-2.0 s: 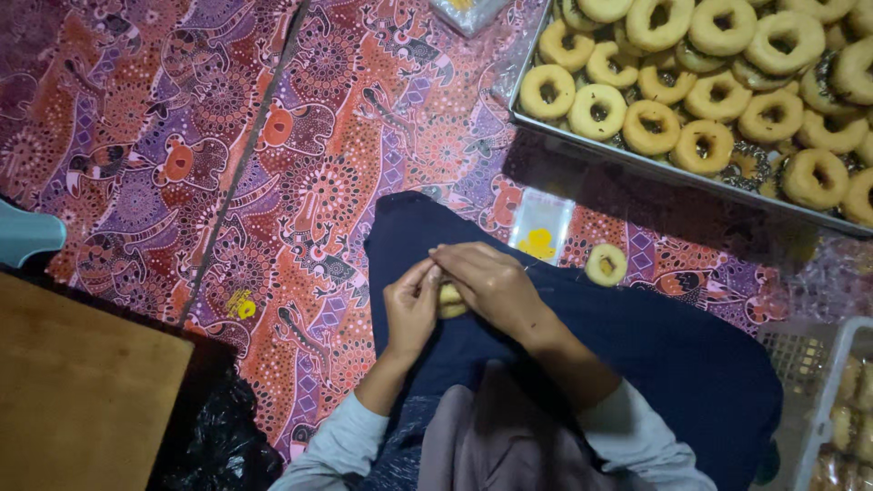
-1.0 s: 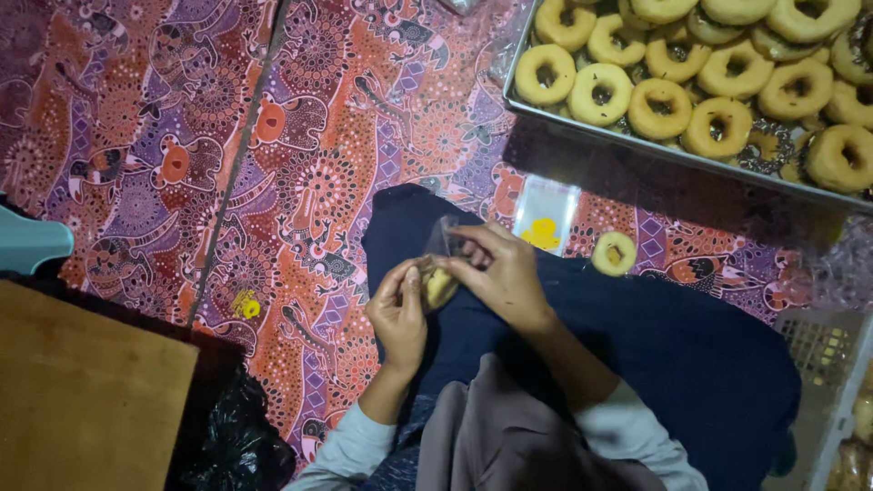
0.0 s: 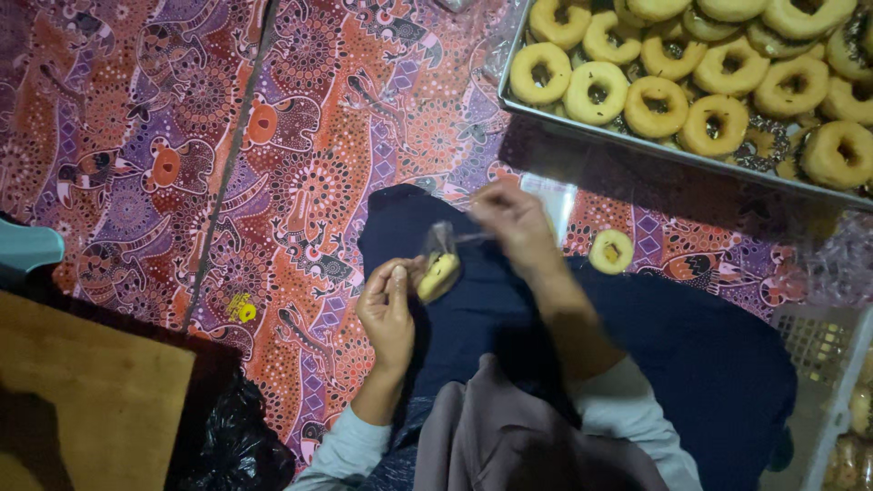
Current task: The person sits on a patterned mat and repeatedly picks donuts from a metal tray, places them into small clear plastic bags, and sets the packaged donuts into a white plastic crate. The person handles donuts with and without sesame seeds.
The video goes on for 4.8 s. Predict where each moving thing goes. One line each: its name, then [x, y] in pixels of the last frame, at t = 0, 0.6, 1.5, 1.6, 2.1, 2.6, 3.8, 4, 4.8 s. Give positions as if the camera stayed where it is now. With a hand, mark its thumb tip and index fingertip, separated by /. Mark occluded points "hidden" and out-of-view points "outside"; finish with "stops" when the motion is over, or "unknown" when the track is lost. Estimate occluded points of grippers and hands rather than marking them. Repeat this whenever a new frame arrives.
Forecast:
donut in clear bag: [438, 277] [444, 280] [436, 286] [435, 253] [536, 251] [608, 257] hidden hidden [626, 267]
clear plastic bag with yellow logo: hidden hidden hidden hidden hidden [545, 219] [623, 249] [657, 231] [636, 184]
left hand: [400, 268]/[411, 262] [399, 267]/[409, 263] [406, 256]/[414, 252] [401, 252]/[409, 253] [518, 254]/[514, 253] [538, 211]/[542, 208] [615, 237]/[627, 229] [625, 231]/[627, 222] [644, 166]/[633, 151]
right hand: [472, 203]/[470, 198] [459, 221]/[458, 212] [456, 244]/[437, 241] [462, 234]/[451, 231] [550, 244]/[565, 219] [617, 224]/[647, 206] [656, 260]/[656, 241] [660, 266]/[655, 248] [729, 206]/[715, 221]

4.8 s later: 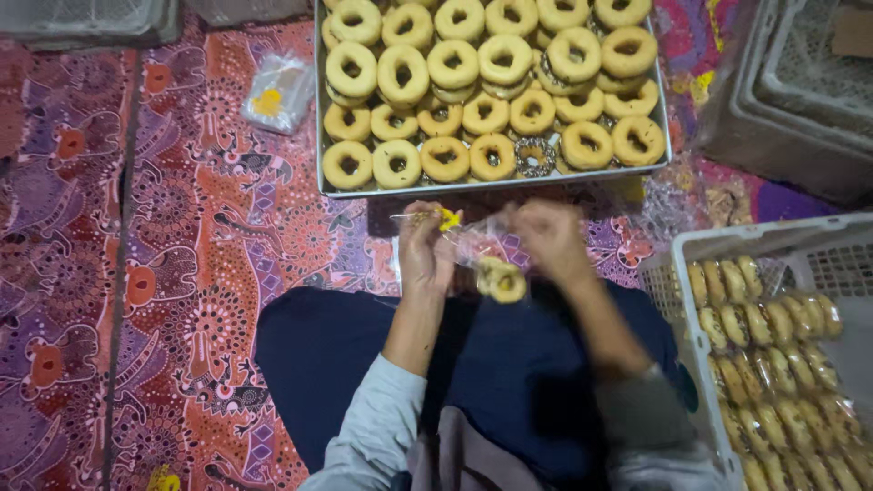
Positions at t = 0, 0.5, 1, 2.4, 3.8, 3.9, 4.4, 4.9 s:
donut with chocolate and sprinkles: [587, 145] [575, 163] [444, 262] [336, 376] [325, 354] [334, 368] [300, 328] [309, 344]
clear plastic bag with yellow logo: [439, 221] [425, 215] [405, 231] [323, 360] [311, 346] [321, 357] [290, 330] [300, 345]
left hand: [436, 207]/[425, 199] [382, 215]/[419, 202] [382, 231]/[399, 211] [304, 355]/[310, 347] [281, 359]/[254, 350] [270, 357]/[281, 340] [267, 353]/[277, 354] [264, 350]/[276, 353]
right hand: [505, 212]/[508, 225] [563, 175]/[588, 136] [442, 298]/[465, 251] [316, 370]/[325, 365] [338, 353]/[333, 332] [334, 351]/[328, 337] [322, 309]/[324, 310] [316, 327]/[315, 323]

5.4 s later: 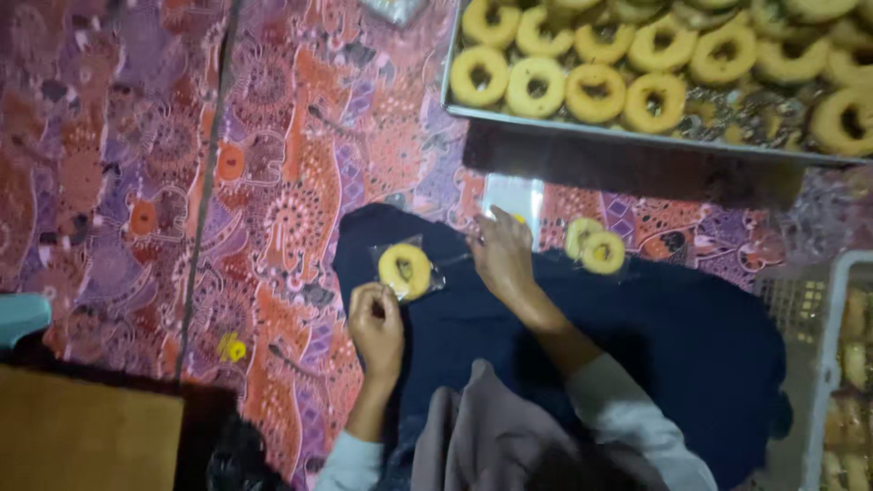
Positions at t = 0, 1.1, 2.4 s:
donut with chocolate and sprinkles: [405, 270] [592, 239] hidden
clear plastic bag with yellow logo: [406, 270] [592, 239] hidden
left hand: [387, 293]/[388, 299] [568, 237]/[565, 225] [509, 215]/[502, 210]
right hand: [465, 244]/[472, 232] [598, 227]/[602, 211] unknown

